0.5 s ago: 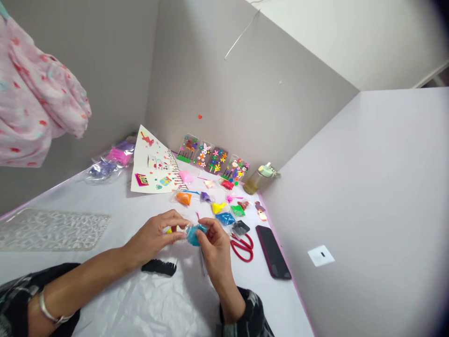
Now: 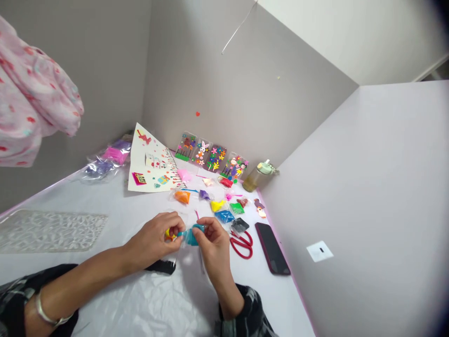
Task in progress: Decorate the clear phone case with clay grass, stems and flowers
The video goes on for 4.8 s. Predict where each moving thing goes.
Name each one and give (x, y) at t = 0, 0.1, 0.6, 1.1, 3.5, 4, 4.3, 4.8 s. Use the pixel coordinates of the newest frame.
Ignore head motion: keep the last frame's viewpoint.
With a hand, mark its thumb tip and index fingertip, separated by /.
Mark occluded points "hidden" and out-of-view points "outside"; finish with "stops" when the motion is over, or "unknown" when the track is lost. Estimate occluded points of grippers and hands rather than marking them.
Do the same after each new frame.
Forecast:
bag of teal clay: (194, 235) (195, 232) (197, 235) (234, 221) (253, 285) stops
right hand: (190, 227)/(196, 225) (194, 222)/(198, 220) (186, 230)/(190, 224) (231, 217)/(230, 215) unknown

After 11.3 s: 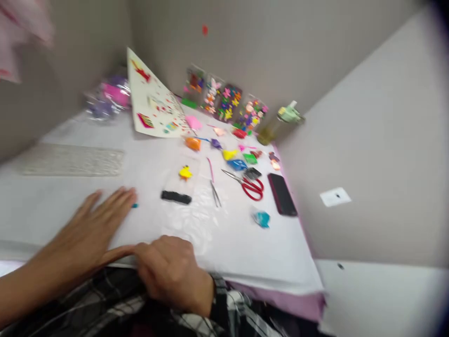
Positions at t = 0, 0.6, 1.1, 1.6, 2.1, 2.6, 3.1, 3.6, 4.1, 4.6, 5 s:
teal clay strip: (134, 205) (134, 200) (131, 201) (122, 203) (114, 218) (113, 229) (115, 226) (120, 221) (121, 216) (118, 222) (105, 234)
left hand: (138, 230)/(138, 195) (146, 244)/(133, 189) (142, 249)/(131, 191) (139, 254)/(132, 201) (130, 275)/(126, 212) (128, 281)/(135, 232) (122, 274)/(132, 230) (118, 266)/(124, 216) (125, 266)/(125, 207) (137, 269)/(137, 211) (105, 251)/(111, 210)
right hand: (131, 258)/(131, 262) (144, 249)/(131, 254) (142, 248)/(128, 259) (141, 250)/(130, 263) (139, 248)/(131, 262) (139, 251)/(129, 261) (139, 250)/(129, 261) (139, 253)/(127, 259) (141, 252)/(129, 262) (136, 255)/(127, 266) (140, 251)/(129, 261)

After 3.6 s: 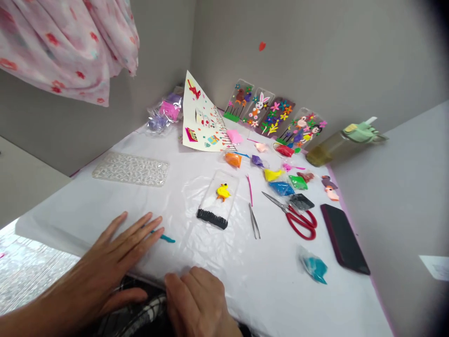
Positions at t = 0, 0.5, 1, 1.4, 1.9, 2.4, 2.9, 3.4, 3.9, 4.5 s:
teal clay strip: (158, 235) (159, 230) (155, 236) (143, 247) (144, 249) (167, 261) (165, 271) (149, 228) (151, 226) (154, 224)
left hand: (149, 283)/(162, 233) (155, 284)/(164, 223) (165, 293)/(175, 229) (141, 264)/(152, 223) (139, 251)/(144, 254) (161, 258)/(159, 258) (163, 260)/(164, 262) (130, 237)/(155, 222) (162, 268)/(166, 208) (151, 288)/(157, 222)
right hand: (174, 287)/(161, 287) (176, 285)/(162, 291) (171, 288)/(160, 294) (176, 286)/(163, 290) (150, 282)/(166, 247) (169, 267)/(168, 263) (161, 298)/(166, 303) (209, 252)/(208, 267) (208, 252)/(207, 267) (216, 246)/(212, 271)

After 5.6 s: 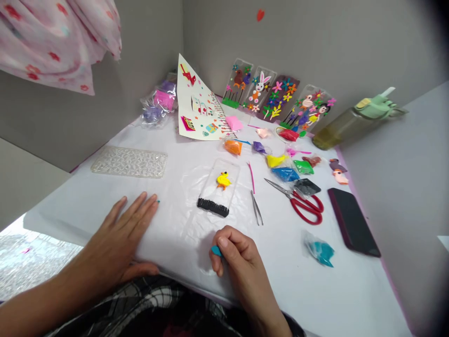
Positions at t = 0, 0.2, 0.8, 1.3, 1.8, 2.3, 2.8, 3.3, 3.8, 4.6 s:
teal clay strip: (157, 202) (154, 201) (150, 209) (148, 207) (146, 206) (144, 204) (147, 204) (195, 194) (205, 194) (205, 194)
left hand: (158, 269)/(157, 207) (159, 265)/(157, 206) (146, 258)/(148, 203) (157, 262)/(162, 204) (150, 263)/(157, 203) (135, 219)/(143, 191) (146, 206)/(143, 204) (195, 187)/(195, 194) (210, 189)/(204, 194) (211, 189)/(204, 190)

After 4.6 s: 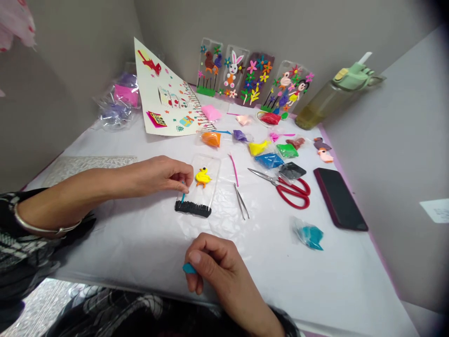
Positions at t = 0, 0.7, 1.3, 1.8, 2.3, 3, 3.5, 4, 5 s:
teal clay lump: (189, 268) (189, 268) (188, 268) (188, 268) (188, 268) (180, 252) (181, 257) hidden hidden
left hand: (187, 189)/(182, 191) (187, 185)/(187, 183) (174, 195)/(191, 178) (176, 215)/(189, 179) (178, 222)/(192, 186) (169, 252)/(191, 248) (166, 255)/(185, 258) (141, 241)/(150, 241) (127, 269)/(125, 217)
right hand: (184, 246)/(189, 271) (184, 248)/(189, 273) (184, 248)/(188, 274) (182, 246)/(188, 272) (183, 246)/(188, 271) (173, 253)/(176, 259) (167, 256)/(179, 258) outside/(167, 335) (157, 286)/(179, 283)

